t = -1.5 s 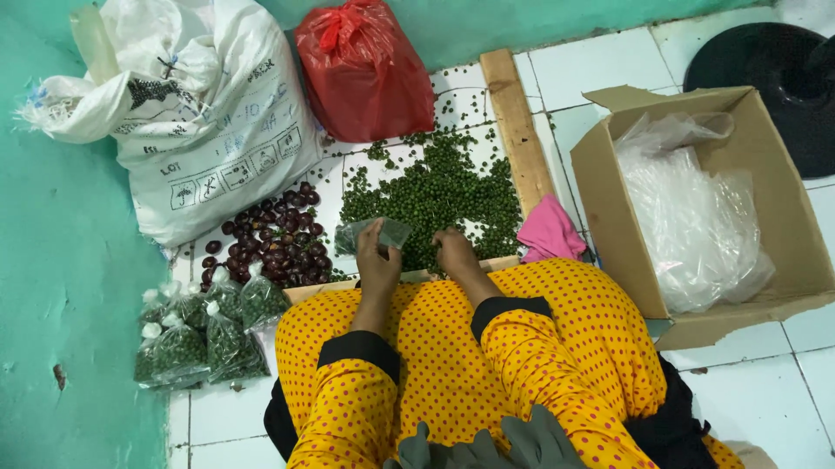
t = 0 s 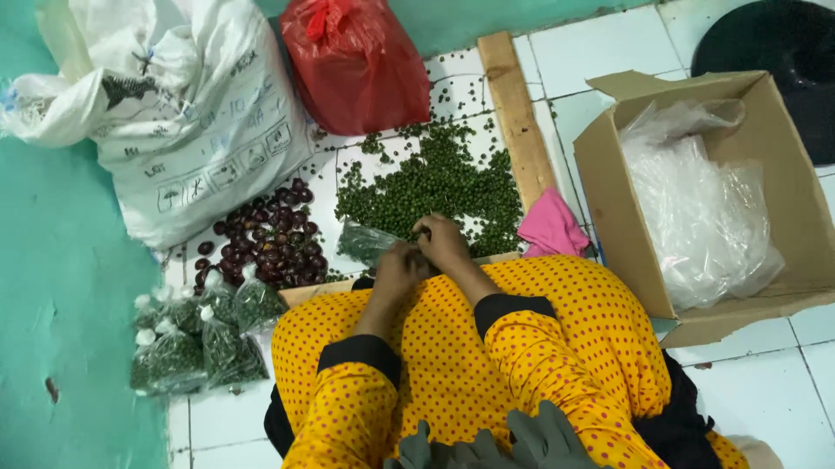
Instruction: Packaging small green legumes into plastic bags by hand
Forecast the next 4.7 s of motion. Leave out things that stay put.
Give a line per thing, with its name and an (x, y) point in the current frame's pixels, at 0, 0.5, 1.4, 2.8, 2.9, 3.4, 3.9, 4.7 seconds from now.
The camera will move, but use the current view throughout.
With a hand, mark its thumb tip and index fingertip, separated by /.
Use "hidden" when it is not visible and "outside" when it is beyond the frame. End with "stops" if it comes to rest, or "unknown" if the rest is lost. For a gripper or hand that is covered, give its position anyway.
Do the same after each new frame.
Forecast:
small clear bag of green legumes: (370, 246) (364, 242) (362, 234) (319, 235) (345, 233) (359, 240) (359, 242) (344, 238)
left hand: (416, 261)/(423, 252) (375, 242)/(376, 222) (364, 248)/(355, 218) (318, 243)/(311, 221) (351, 237)/(341, 219) (383, 245)/(373, 221) (391, 246)/(380, 223) (351, 243)/(326, 224)
right hand: (424, 236)/(416, 231) (437, 211)/(434, 200) (435, 243)/(436, 221) (444, 238)/(442, 218) (443, 241)/(439, 223) (444, 240)/(433, 223) (442, 218)/(442, 209) (465, 225)/(461, 211)

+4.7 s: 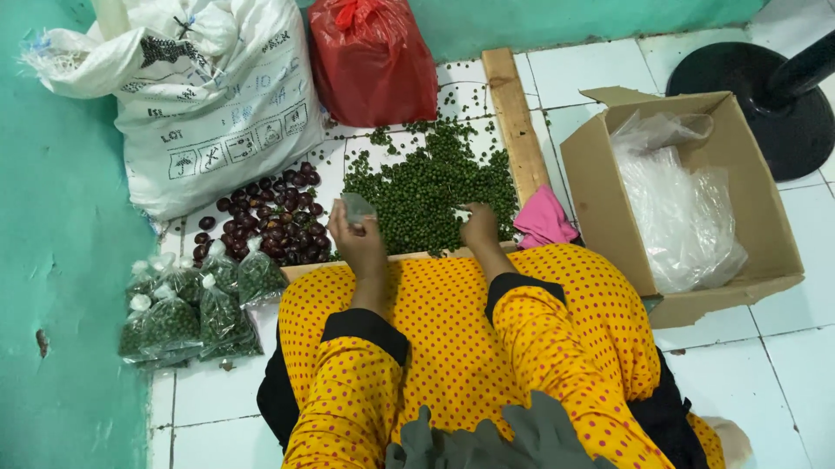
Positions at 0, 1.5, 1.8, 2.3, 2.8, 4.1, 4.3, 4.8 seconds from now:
small clear bag of green legumes: (357, 216) (343, 212) (372, 208) (376, 214) (349, 209) (350, 207) (367, 207) (374, 215)
left hand: (364, 222)/(342, 202) (343, 211)/(319, 192) (397, 214)/(389, 187) (405, 222)/(396, 196) (354, 211)/(326, 187) (359, 211)/(338, 188) (386, 214)/(373, 188) (405, 223)/(396, 197)
right hand: (467, 220)/(464, 206) (466, 222)/(461, 213) (457, 211)/(452, 213) (438, 210)/(438, 202) (464, 219)/(462, 205) (465, 229)/(464, 218) (448, 234)/(444, 225) (424, 214)/(425, 205)

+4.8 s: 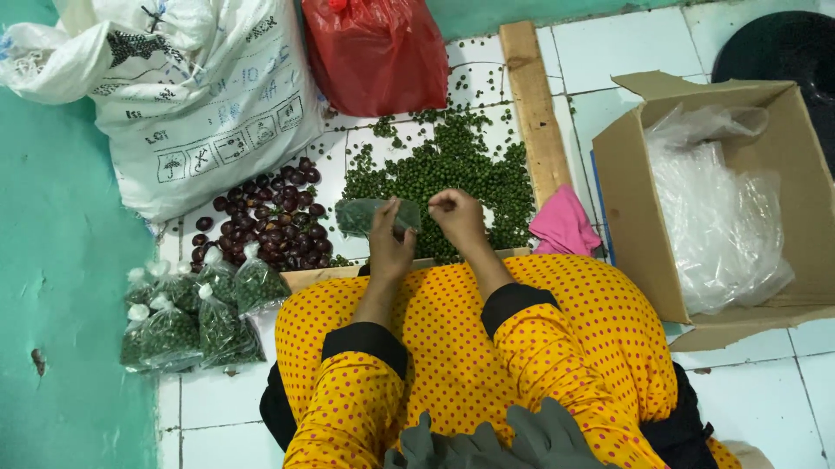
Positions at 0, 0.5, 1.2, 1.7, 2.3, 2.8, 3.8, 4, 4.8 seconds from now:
small clear bag of green legumes: (373, 218) (384, 214) (404, 200) (420, 217) (444, 228) (443, 224) (440, 227) (443, 238) (445, 233)
left hand: (406, 227)/(397, 198) (376, 209)/(370, 170) (449, 234)/(420, 200) (432, 242)/(420, 226) (445, 262)/(439, 244) (451, 257)/(438, 228) (451, 263)/(436, 240) (449, 258)/(429, 235) (452, 265)/(433, 242)
right hand: (428, 213)/(430, 203) (433, 217)/(435, 190) (416, 238)/(421, 201) (470, 206)/(455, 176) (518, 170)/(520, 167) (475, 183)/(469, 172) (405, 252)/(417, 226) (436, 215)/(425, 215) (506, 178)/(479, 174)

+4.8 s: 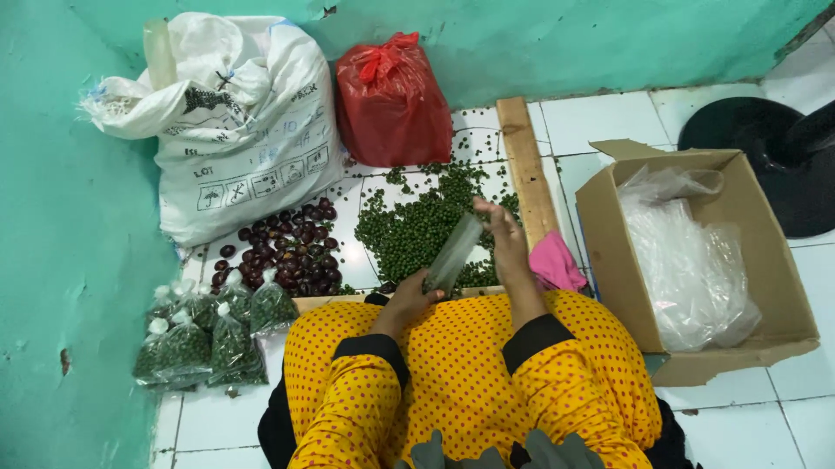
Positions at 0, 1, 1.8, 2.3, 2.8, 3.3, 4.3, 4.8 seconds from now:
small clear bag of green legumes: (446, 264) (410, 270) (410, 274) (429, 268) (416, 306) (427, 268) (421, 274) (431, 273)
left hand: (452, 292)/(435, 273) (386, 212)/(398, 215) (384, 210)/(401, 225) (374, 225)/(372, 216) (328, 212)/(357, 218) (439, 242)/(440, 242) (421, 240)/(433, 246) (414, 239)/(437, 245)
right hand: (499, 210)/(476, 208) (414, 283)/(412, 284) (411, 296)/(411, 291) (420, 257)/(419, 270) (397, 298)/(395, 305) (423, 266)/(417, 273) (415, 280)/(410, 282) (419, 262)/(416, 273)

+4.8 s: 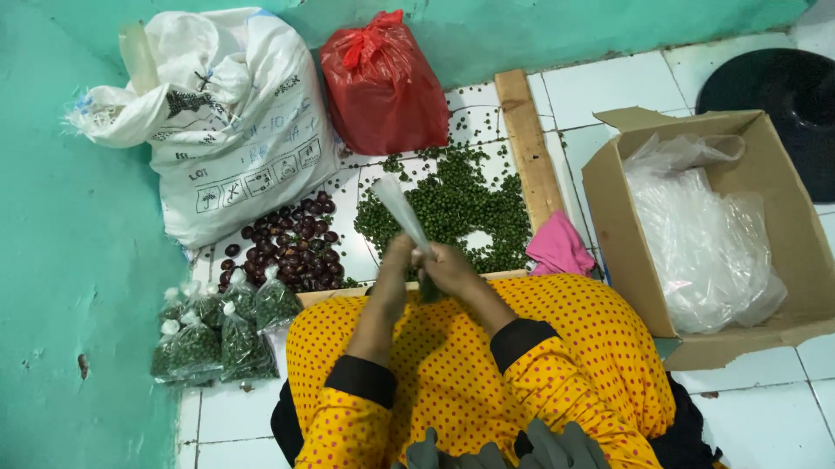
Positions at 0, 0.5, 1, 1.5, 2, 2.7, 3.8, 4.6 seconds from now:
small clear bag of green legumes: (425, 264) (408, 257) (426, 256) (399, 251) (437, 287) (415, 247) (423, 260) (429, 252)
left hand: (400, 233)/(427, 237) (393, 238)/(402, 248) (432, 264)/(428, 283) (403, 240)/(407, 241) (424, 246)/(425, 235) (410, 239)/(405, 226) (416, 240)/(401, 230) (447, 258)/(425, 240)
right hand: (412, 254)/(410, 265) (403, 268)/(410, 252) (436, 245)/(457, 172) (443, 229)/(447, 219) (440, 238)/(442, 232) (414, 250)/(418, 237) (424, 237)/(423, 237) (430, 229)/(435, 223)

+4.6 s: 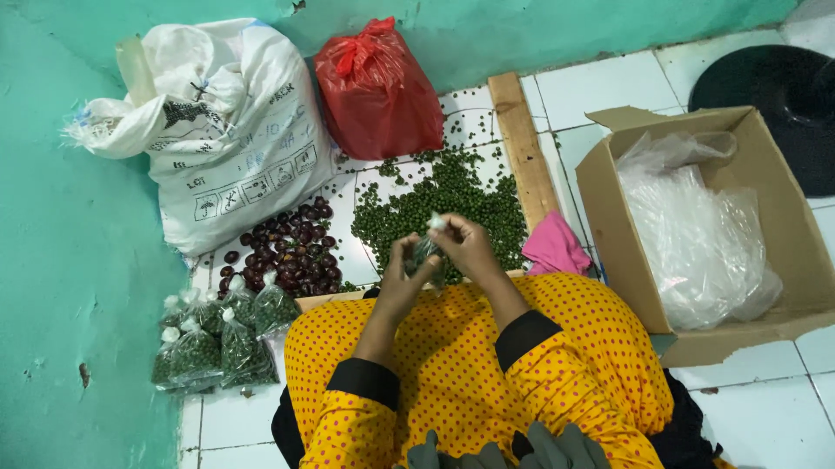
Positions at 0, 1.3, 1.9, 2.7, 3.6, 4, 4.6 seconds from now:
small clear bag of green legumes: (425, 255) (450, 260) (430, 241) (224, 337) (224, 336) (224, 336) hidden
left hand: (443, 261)/(422, 244) (436, 267)/(429, 265) (414, 241)/(409, 246) (225, 340)/(223, 349) (198, 347)/(204, 346) (373, 249)/(373, 243) (672, 247)/(670, 251)
right hand: (426, 233)/(431, 226) (450, 238)/(452, 241) (430, 221)/(436, 219) (221, 326)/(235, 312) (232, 313)/(229, 308) (443, 239)/(439, 236) (688, 255)/(696, 247)

